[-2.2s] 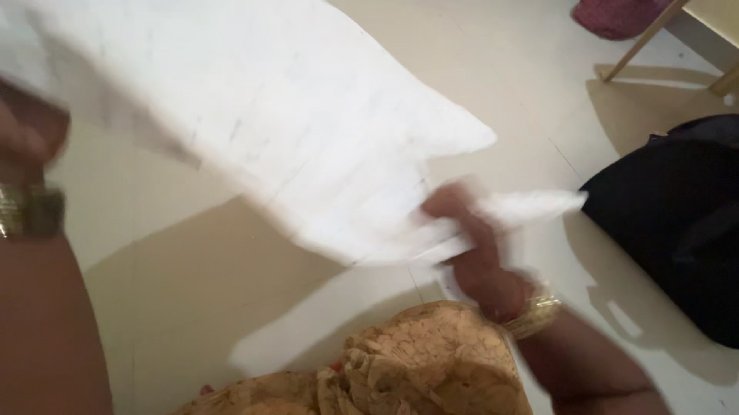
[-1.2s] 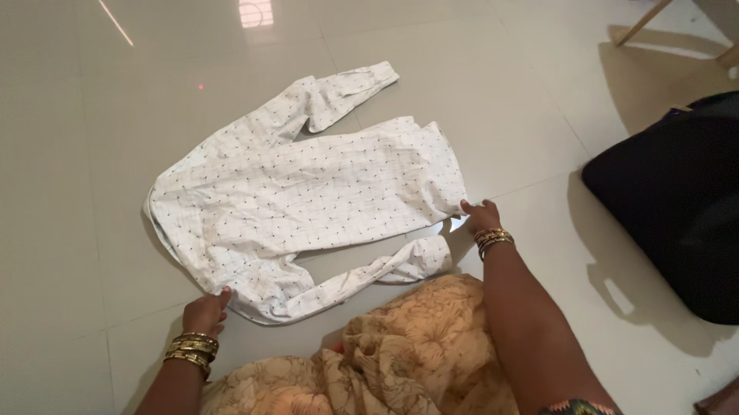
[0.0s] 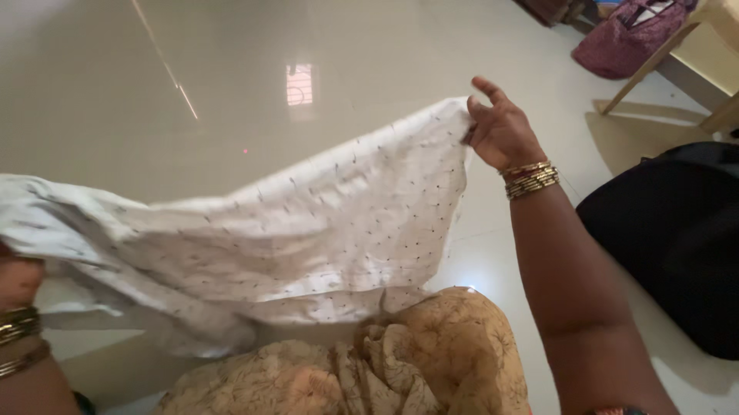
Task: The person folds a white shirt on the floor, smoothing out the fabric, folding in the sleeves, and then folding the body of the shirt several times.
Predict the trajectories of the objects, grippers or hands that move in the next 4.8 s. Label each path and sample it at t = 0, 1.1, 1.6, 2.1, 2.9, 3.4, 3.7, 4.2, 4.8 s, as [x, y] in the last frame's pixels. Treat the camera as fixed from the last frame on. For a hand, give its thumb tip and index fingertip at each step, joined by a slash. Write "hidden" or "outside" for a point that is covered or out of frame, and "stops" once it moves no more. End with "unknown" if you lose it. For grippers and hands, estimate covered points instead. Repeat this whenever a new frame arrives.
white patterned shirt: [289, 242] [265, 236] [272, 149] [316, 236] [324, 239] [321, 223] [324, 239] [320, 251] [340, 254]
left hand: [14, 198]/[24, 202] outside outside [219, 325]/[210, 317] [282, 302]/[277, 291] [296, 320]/[269, 269] [299, 319]/[269, 269] [232, 264]/[183, 265] [344, 294]/[357, 285]
right hand: [466, 111]/[467, 91] [401, 110]/[400, 112] [471, 91]/[470, 82] [450, 262]/[452, 250] [413, 257]/[412, 237] [301, 296]/[293, 266] [408, 219]/[421, 202] [428, 246]/[434, 221] [303, 223]/[310, 221]

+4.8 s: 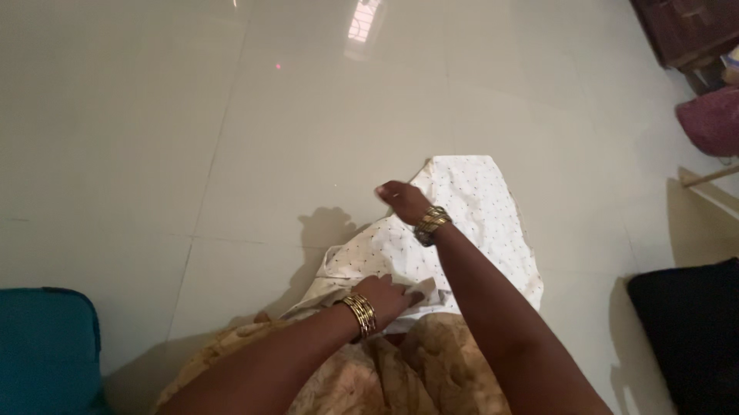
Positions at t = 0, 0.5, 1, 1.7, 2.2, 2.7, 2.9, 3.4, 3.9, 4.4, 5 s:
white patterned shirt: [421, 256] [435, 241] [411, 239] [419, 247] [378, 237] [369, 224] [369, 191] [379, 189] [390, 184] [394, 191] [400, 192]
left hand: [409, 299]/[420, 291] [425, 326]/[426, 319] [417, 339]/[421, 335] [369, 251]/[377, 221] [291, 220]/[272, 176] [304, 227]/[285, 188] [304, 203]/[283, 168] [238, 176]/[223, 170] [307, 283]/[283, 259] [305, 285]/[290, 263] [298, 222]/[287, 219]
right hand: [379, 196]/[382, 194] [326, 262]/[339, 252] [468, 158]/[461, 152] [473, 74]/[465, 62] [423, 216]/[424, 191] [406, 274]/[412, 214] [405, 251]/[410, 195] [404, 242]/[423, 188] [389, 259]/[409, 225] [351, 303]/[352, 285] [353, 295]/[352, 277]

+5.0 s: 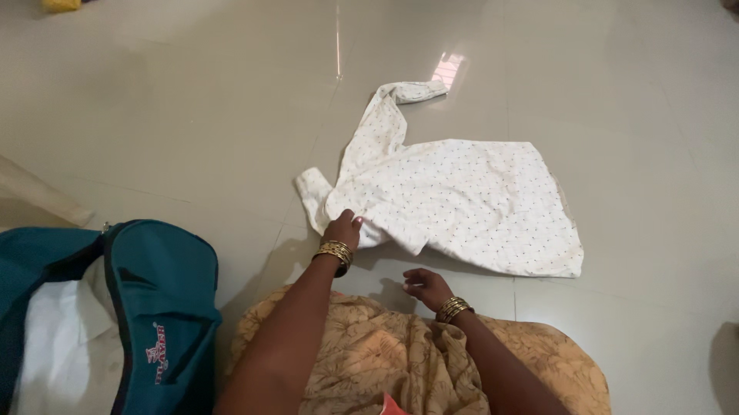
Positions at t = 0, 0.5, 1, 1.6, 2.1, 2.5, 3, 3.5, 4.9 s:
white patterned shirt: [441, 198] [448, 205] [446, 195] [437, 194] [442, 219] [429, 218] [434, 215] [426, 201] [462, 205]
left hand: [359, 221]/[352, 222] [367, 220]/[372, 226] [374, 209]/[380, 211] [370, 202]/[371, 207] [378, 246]/[365, 231] [356, 246]/[346, 224] [377, 260]/[353, 215] [366, 242]/[351, 196] [372, 271]/[364, 243]
right hand: [404, 288]/[405, 276] [385, 259]/[387, 258] [385, 246]/[388, 239] [439, 218]/[413, 225] outside/[517, 376] outside/[616, 375] [479, 254]/[492, 226] [464, 222]/[475, 207] outside

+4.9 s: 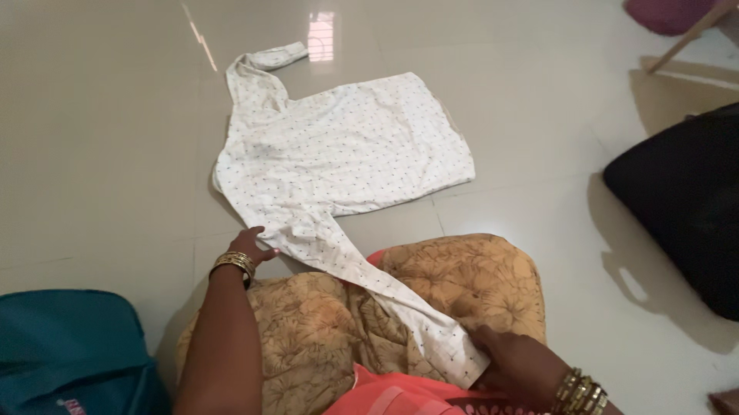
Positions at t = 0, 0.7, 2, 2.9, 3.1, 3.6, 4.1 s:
white patterned shirt: [337, 156] [329, 153] [329, 158] [334, 161] [335, 168] [333, 182] [340, 182]
left hand: [280, 253]/[262, 227] [281, 251]/[268, 228] [296, 252]/[293, 248] [298, 263]/[305, 252] [286, 262]/[291, 261] [284, 256]/[269, 269] [283, 278]/[272, 274]
right hand: [473, 381]/[474, 341] [493, 297]/[477, 287] [506, 310]/[503, 314] [546, 290]/[524, 295] [570, 318]/[540, 333] [456, 131]/[462, 117] [436, 167]/[439, 165]

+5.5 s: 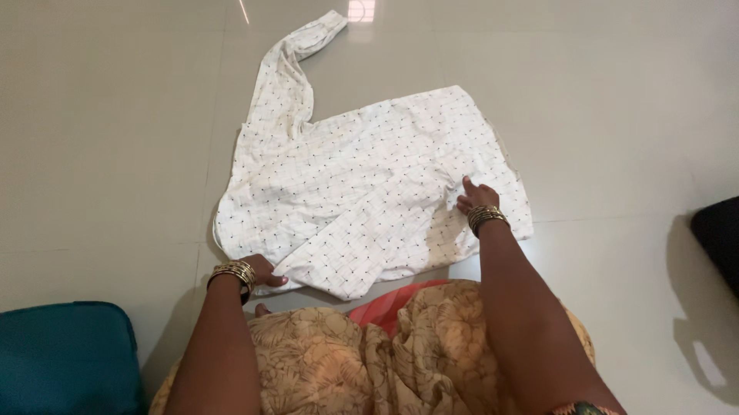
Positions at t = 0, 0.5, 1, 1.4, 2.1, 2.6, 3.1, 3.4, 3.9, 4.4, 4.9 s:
white patterned shirt: [369, 196] [376, 186] [368, 185] [356, 192] [332, 206] [335, 206] [337, 204] [339, 205] [337, 204] [365, 174] [365, 174]
left hand: [285, 283]/[265, 281] [281, 280]/[268, 274] [281, 261]/[268, 268] [286, 247]/[276, 257] [284, 242]/[278, 250] [289, 250]/[278, 254] [286, 264]/[269, 257] [279, 277]/[260, 264] [284, 243]/[263, 232] [329, 289]/[315, 262] [332, 284]/[316, 257]
right hand: [464, 180]/[473, 187] [461, 174]/[488, 169] [457, 172]/[479, 167] [392, 272]/[389, 266] [351, 272]/[364, 269] [354, 279]/[367, 285] [358, 288]/[366, 301] [357, 287]/[366, 300] [363, 256]/[378, 264] [327, 282]/[326, 246] [392, 203]/[407, 176]

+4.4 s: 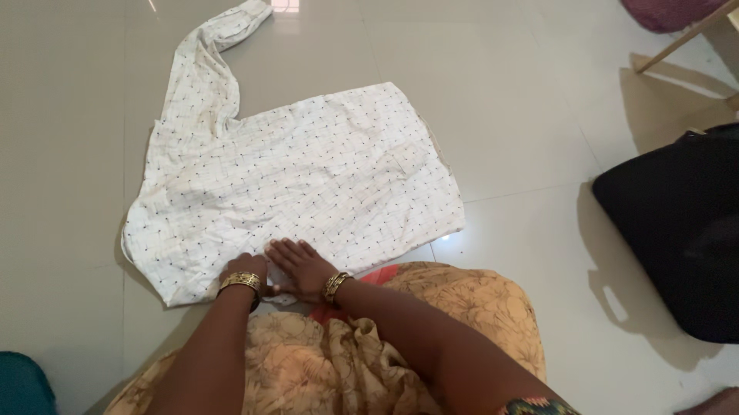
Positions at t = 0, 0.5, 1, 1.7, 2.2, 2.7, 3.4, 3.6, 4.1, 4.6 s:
white patterned shirt: [289, 190] [289, 190] [289, 190] [289, 190] [289, 190] [289, 190] [289, 190] [289, 190] [330, 191] [326, 191]
left hand: [278, 294]/[259, 268] [281, 288]/[260, 261] [289, 263]/[270, 237] [297, 279]/[272, 246] [295, 281]/[271, 249] [295, 281]/[271, 248] [275, 257]/[262, 244] [162, 243]/[151, 237] [214, 287]/[201, 262] [215, 284]/[204, 264]
right hand: [275, 287]/[270, 249] [336, 197]/[349, 169] [352, 170]/[368, 142] [357, 182]/[373, 154] [357, 186]/[375, 158] [357, 185]/[374, 157] [480, 188]/[480, 189] [509, 201]/[505, 204] [467, 233]/[464, 215] [465, 227]/[466, 220]

